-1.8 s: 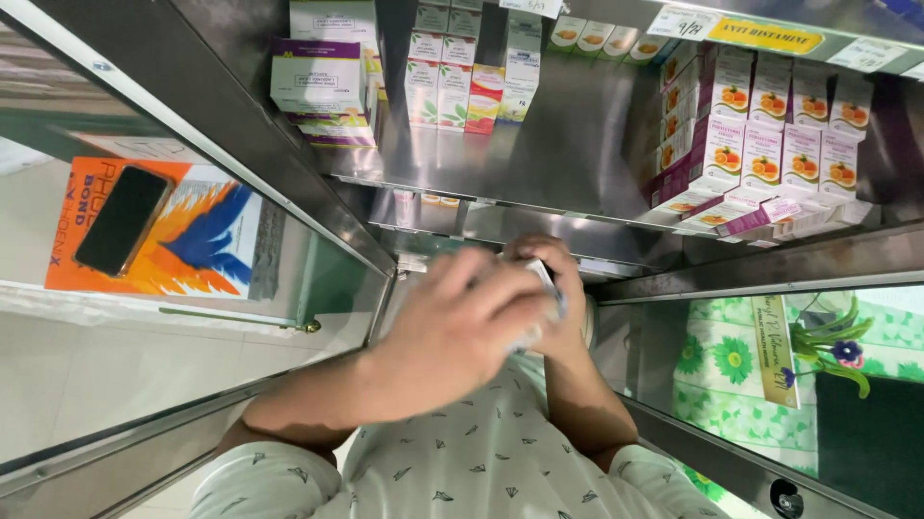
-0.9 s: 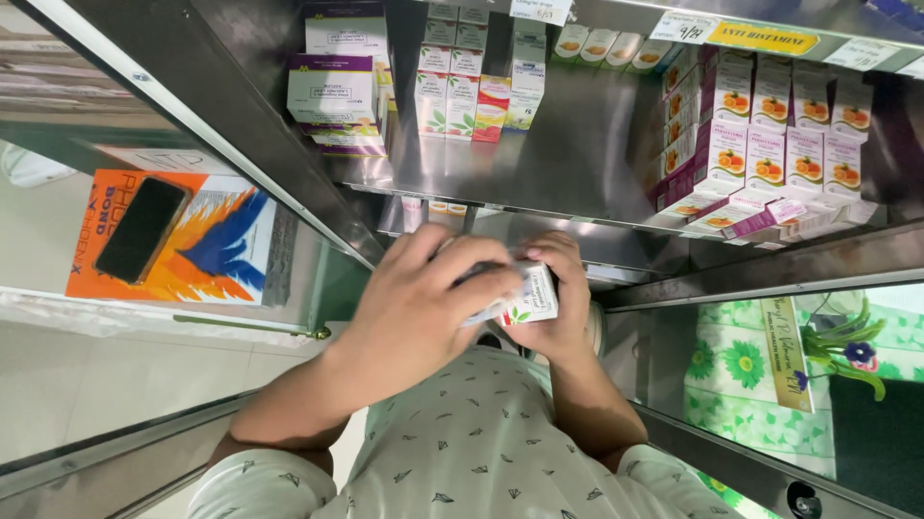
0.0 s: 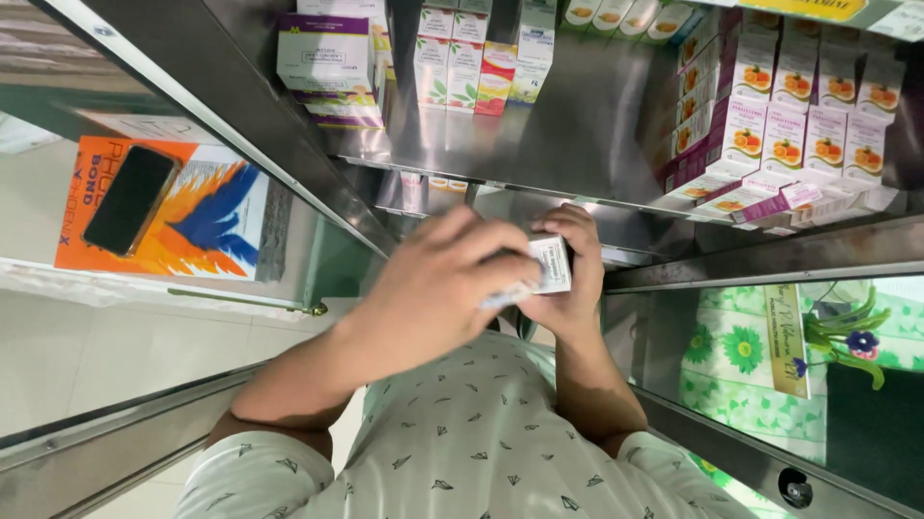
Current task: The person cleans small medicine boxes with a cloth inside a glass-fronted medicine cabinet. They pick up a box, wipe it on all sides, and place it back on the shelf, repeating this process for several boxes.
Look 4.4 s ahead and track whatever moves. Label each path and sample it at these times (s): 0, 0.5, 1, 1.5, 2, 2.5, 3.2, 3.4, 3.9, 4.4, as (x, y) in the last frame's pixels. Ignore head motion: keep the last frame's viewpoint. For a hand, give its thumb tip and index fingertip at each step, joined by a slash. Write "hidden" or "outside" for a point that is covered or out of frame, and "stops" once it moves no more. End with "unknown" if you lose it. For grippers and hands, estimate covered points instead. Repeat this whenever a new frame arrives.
crumpled grey cloth: (508, 293) (508, 282) (443, 212) (438, 137) (436, 124) (432, 129) (418, 137) (451, 178) outside outside
white medicine box with green leaves: (547, 265) (531, 243) (461, 148) (439, 74) (444, 60) (443, 58) (462, 94) stops
left hand: (498, 292)/(529, 271) (509, 277)/(537, 255) (458, 207)/(446, 171) (446, 125)/(437, 93) (446, 116)/(440, 83) (444, 119)/(434, 89) (436, 126)/(416, 102) (459, 170)/(445, 136) outside outside
right hand: (506, 286)/(550, 226) (490, 271)/(531, 212) (463, 175)/(498, 142) (452, 119)/(474, 96) (458, 116)/(474, 91) (452, 118)/(465, 94) (478, 122)/(499, 100) (572, 131)/(598, 103) unknown

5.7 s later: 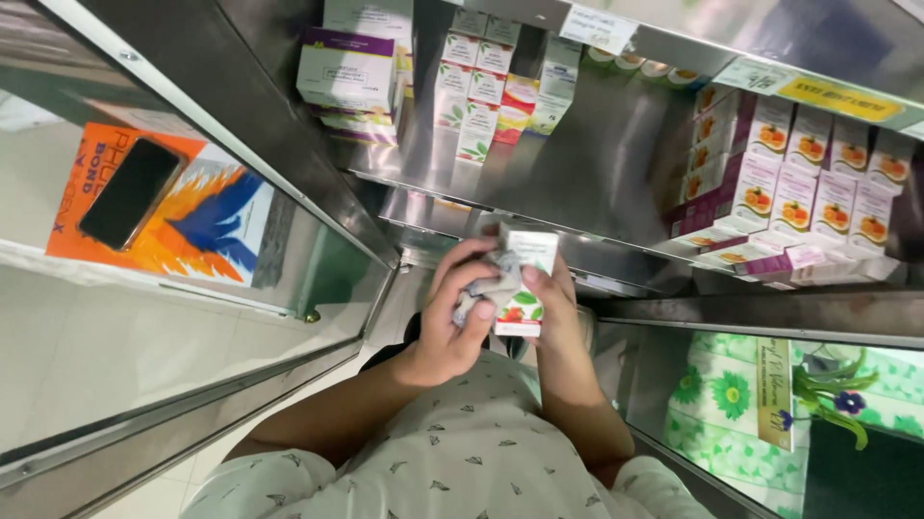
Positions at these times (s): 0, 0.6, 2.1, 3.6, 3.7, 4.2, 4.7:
crumpled grey cloth: (488, 285) (551, 293) (508, 291) (544, 330) (527, 343) (524, 338) (523, 319)
white medicine box with green leaves: (525, 284) (559, 249) (513, 302) (536, 290) (544, 289) (551, 300) (546, 304)
left hand: (489, 301)/(498, 268) (557, 297)/(562, 287) (517, 299)/(526, 292) (547, 334)/(562, 328) (531, 346)/(545, 341) (530, 344)/(544, 339) (533, 325)/(545, 321)
right hand: (533, 276)/(526, 245) (603, 240)/(581, 196) (552, 291)/(529, 257) (597, 294)/(557, 253) (606, 298)/(567, 253) (611, 301)/(570, 262) (608, 301)/(568, 268)

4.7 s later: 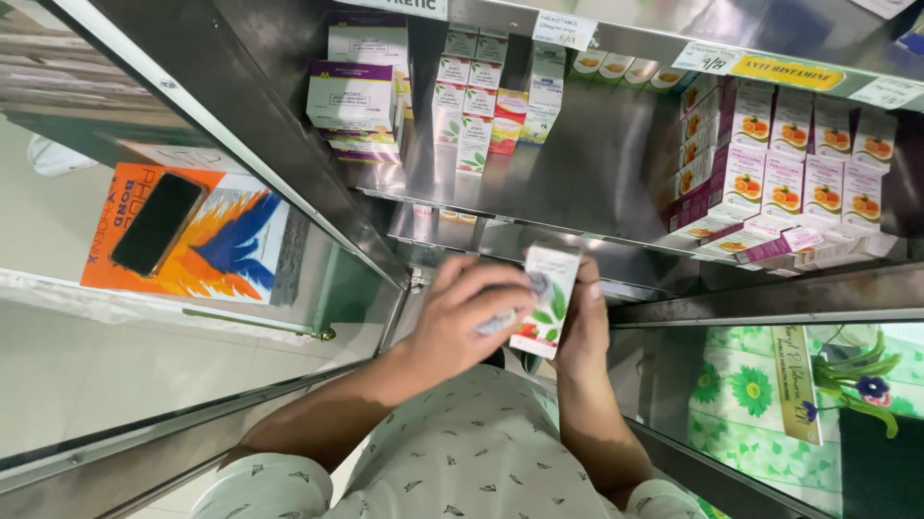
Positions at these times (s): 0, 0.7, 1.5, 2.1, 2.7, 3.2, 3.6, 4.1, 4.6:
crumpled grey cloth: (517, 303) (541, 331) (537, 280) (552, 289) (560, 341) (558, 335) (564, 339) (557, 339) (558, 345)
white medicine box with green leaves: (544, 300) (539, 294) (550, 290) (538, 311) (558, 291) stops
left hand: (527, 309)/(537, 301) (544, 337)/(554, 330) (549, 286)/(561, 275) (559, 299)/(564, 291) (564, 345)/(573, 341) (562, 338)/(571, 333) (565, 345)/(578, 339) stops
right hand: (599, 284)/(559, 259) (595, 287)/(549, 256) (588, 261)/(552, 252) (572, 285)/(543, 279) (610, 270)/(549, 261) (606, 267)/(553, 257) (614, 275)/(560, 242) (602, 269)/(558, 257) (609, 275)/(559, 235)

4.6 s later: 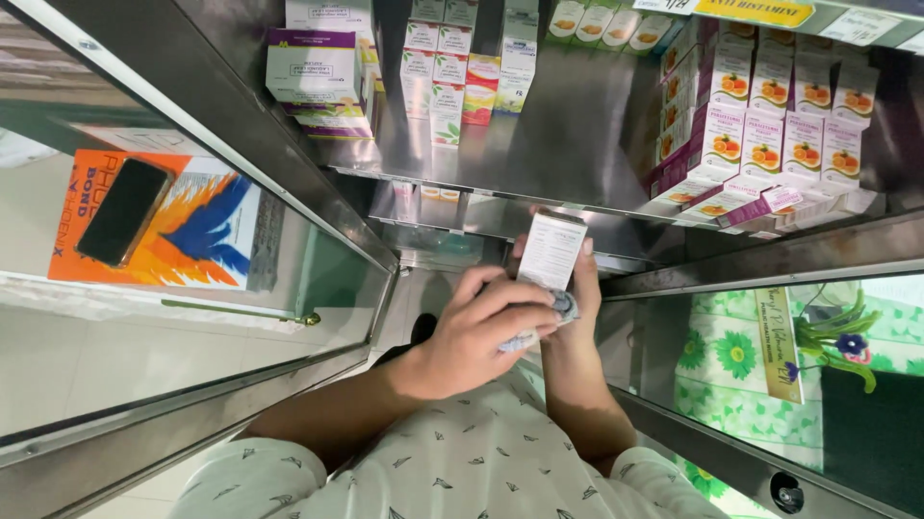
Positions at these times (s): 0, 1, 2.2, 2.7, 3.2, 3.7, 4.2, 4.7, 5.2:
crumpled grey cloth: (546, 319) (518, 287) (520, 252) (537, 256) (540, 260) (537, 290) (524, 279) (484, 277) (390, 232)
white medicine box with green leaves: (550, 264) (525, 254) (533, 269) (533, 290) (533, 285) (526, 268) (521, 254) (512, 266) (433, 211)
left hand: (550, 325)/(562, 316) (531, 293)/(536, 284) (534, 254)/(540, 245) (552, 260)/(557, 253) (552, 268)/(561, 263) (543, 301)/(551, 294) (531, 285)/(542, 279) (496, 279)/(502, 271) (413, 223)/(418, 213)
right hand: (598, 243)/(546, 204) (580, 236)/(535, 231) (580, 230)/(528, 226) (573, 249)/(540, 250) (576, 239)/(534, 238) (572, 240)/(512, 226) (492, 289)/(517, 225) (483, 285)/(511, 232) (433, 255)/(446, 190)

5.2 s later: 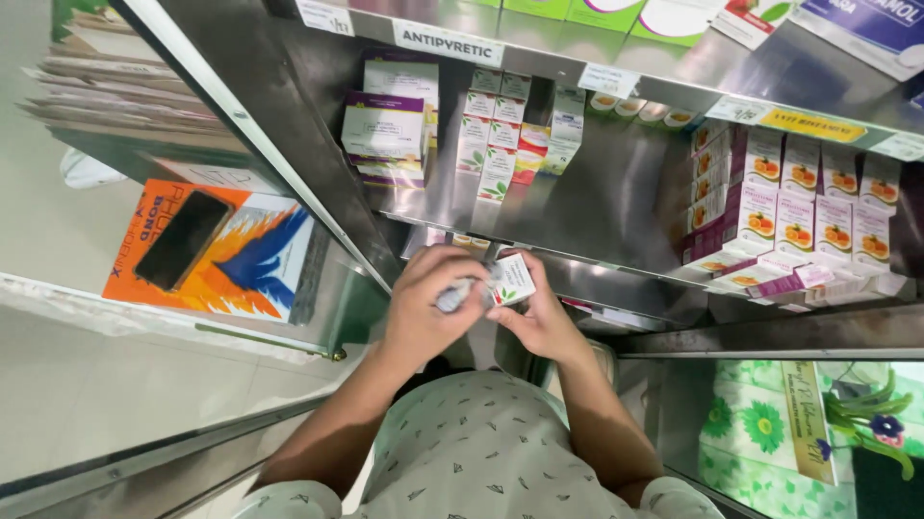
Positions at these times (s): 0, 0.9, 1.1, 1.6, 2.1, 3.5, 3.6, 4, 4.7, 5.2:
crumpled grey cloth: (459, 293) (435, 189) (447, 194) (448, 200) (448, 201) (911, 104) (897, 108) (904, 102) (630, 239) (531, 283)
white medicine box with green leaves: (510, 280) (427, 130) (437, 130) (452, 125) (478, 157) stops
white medicine box with green leaves: hidden hidden hidden hidden hidden outside outside outside (773, 260) (588, 315)
left hand: (479, 286)/(489, 277) (449, 183)/(435, 161) (452, 181)/(440, 161) (450, 178)/(440, 158) (451, 178)/(440, 158) outside outside outside (611, 190)/(617, 183) (505, 297)/(522, 258)
right hand: (485, 313)/(503, 253) (473, 177)/(500, 162) (480, 179)/(501, 162) (484, 183)/(500, 161) (482, 184)/(499, 162) outside outside outside (889, 266)/(856, 187) (635, 281)/(586, 238)

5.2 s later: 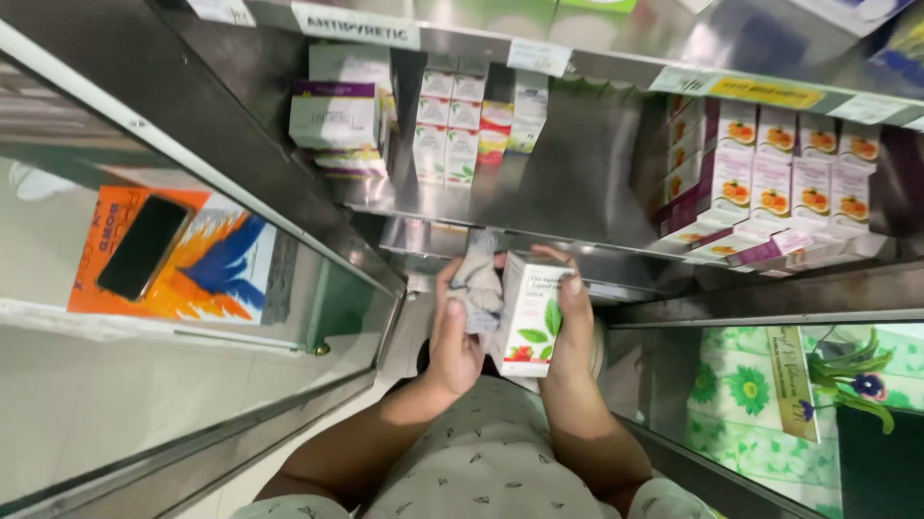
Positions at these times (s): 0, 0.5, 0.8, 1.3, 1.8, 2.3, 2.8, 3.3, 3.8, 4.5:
crumpled grey cloth: (478, 285) (510, 307) (499, 308) (495, 306) (518, 320) (525, 311) (519, 292) (516, 290) (510, 290) (515, 344)
white medicine box with green leaves: (531, 314) (513, 331) (506, 317) (502, 334) (521, 320) (530, 316) (522, 320) (522, 319) (518, 319) (520, 301)
left hand: (451, 302)/(470, 261) (521, 319)/(527, 283) (506, 332)/(518, 303) (514, 312)/(519, 293) (527, 335)/(534, 318) (542, 326)/(548, 309) (534, 299)/(540, 279) (532, 296)/(543, 280) (530, 292)/(537, 276) (528, 351)/(536, 338)
right hand: (570, 282)/(530, 238) (538, 285)/(510, 242) (536, 276)/(513, 257) (534, 295)/(510, 257) (553, 294)/(543, 262) (578, 304)/(555, 249) (566, 303)/(552, 252) (572, 305)/(563, 256) (566, 301)/(558, 251) (557, 289)/(546, 237)

